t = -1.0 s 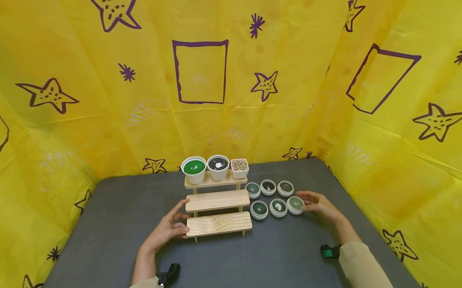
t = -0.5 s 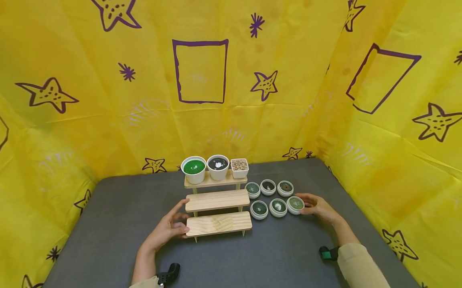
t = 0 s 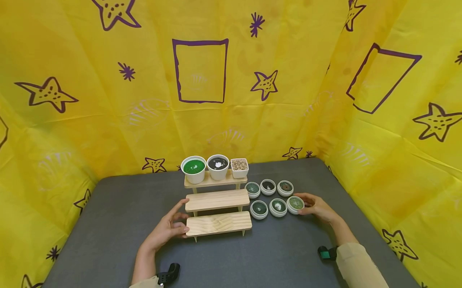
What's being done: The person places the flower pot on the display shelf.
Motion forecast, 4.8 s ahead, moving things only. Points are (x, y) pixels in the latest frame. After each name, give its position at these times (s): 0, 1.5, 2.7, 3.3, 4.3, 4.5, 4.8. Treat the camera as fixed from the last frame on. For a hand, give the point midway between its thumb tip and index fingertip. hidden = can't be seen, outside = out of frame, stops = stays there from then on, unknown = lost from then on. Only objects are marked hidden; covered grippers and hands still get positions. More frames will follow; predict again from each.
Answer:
small white pot with light green filling: (295, 205) (299, 202) (286, 192) (272, 191) (242, 198) (233, 201) (222, 202)
right hand: (295, 205) (298, 202) (284, 192) (270, 192) (239, 200) (230, 202) (218, 203)

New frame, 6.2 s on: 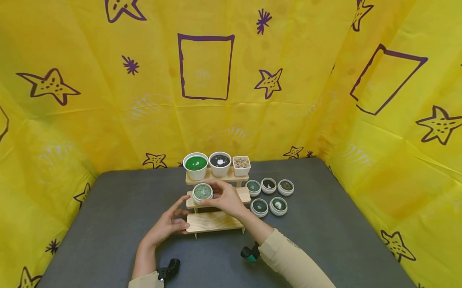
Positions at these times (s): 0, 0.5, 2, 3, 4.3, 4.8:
right hand: (198, 194) (197, 194) (209, 192) (234, 192) (277, 194) (279, 200)

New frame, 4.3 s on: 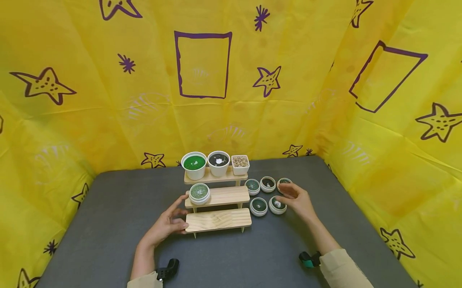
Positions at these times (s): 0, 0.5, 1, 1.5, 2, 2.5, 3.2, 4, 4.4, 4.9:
small white pot with teal filling and a white patch: (278, 205) (278, 205) (278, 205) (278, 204) (278, 204) (278, 204) (279, 198) (266, 192) (257, 193) (243, 194)
right hand: (276, 193) (278, 199) (278, 201) (276, 205) (276, 206) (277, 204) (278, 197) (264, 192) (255, 193) (239, 195)

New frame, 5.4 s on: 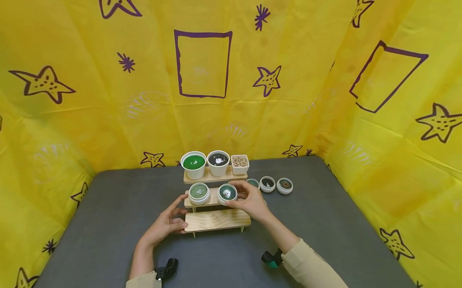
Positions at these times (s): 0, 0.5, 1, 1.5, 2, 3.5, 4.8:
right hand: (224, 194) (220, 193) (218, 192) (218, 191) (224, 191) (254, 193) (258, 205)

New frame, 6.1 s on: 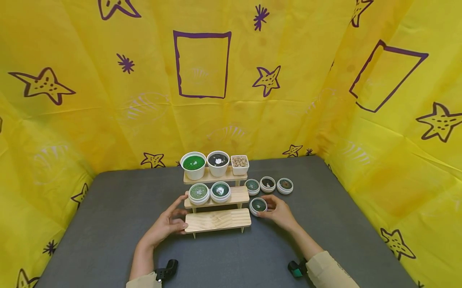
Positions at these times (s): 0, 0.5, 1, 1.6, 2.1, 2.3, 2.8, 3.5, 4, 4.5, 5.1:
small white pot with dark green filling: (258, 206) (259, 205) (261, 200) (263, 192) (257, 190) (255, 191) (249, 192) (243, 191) stops
right hand: (257, 208) (257, 206) (259, 201) (261, 193) (257, 191) (253, 191) (247, 192) (242, 191) (240, 192) (240, 192) (246, 192)

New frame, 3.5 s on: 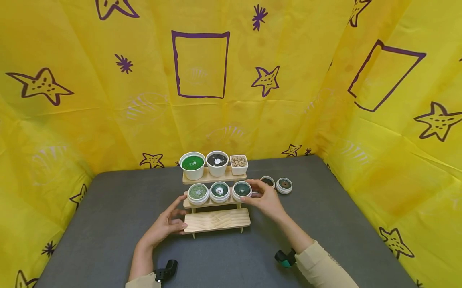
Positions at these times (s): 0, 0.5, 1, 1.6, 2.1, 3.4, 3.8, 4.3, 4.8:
right hand: (241, 191) (240, 191) (239, 192) (245, 192) (257, 190) (286, 180) (286, 180) (284, 184) (284, 186)

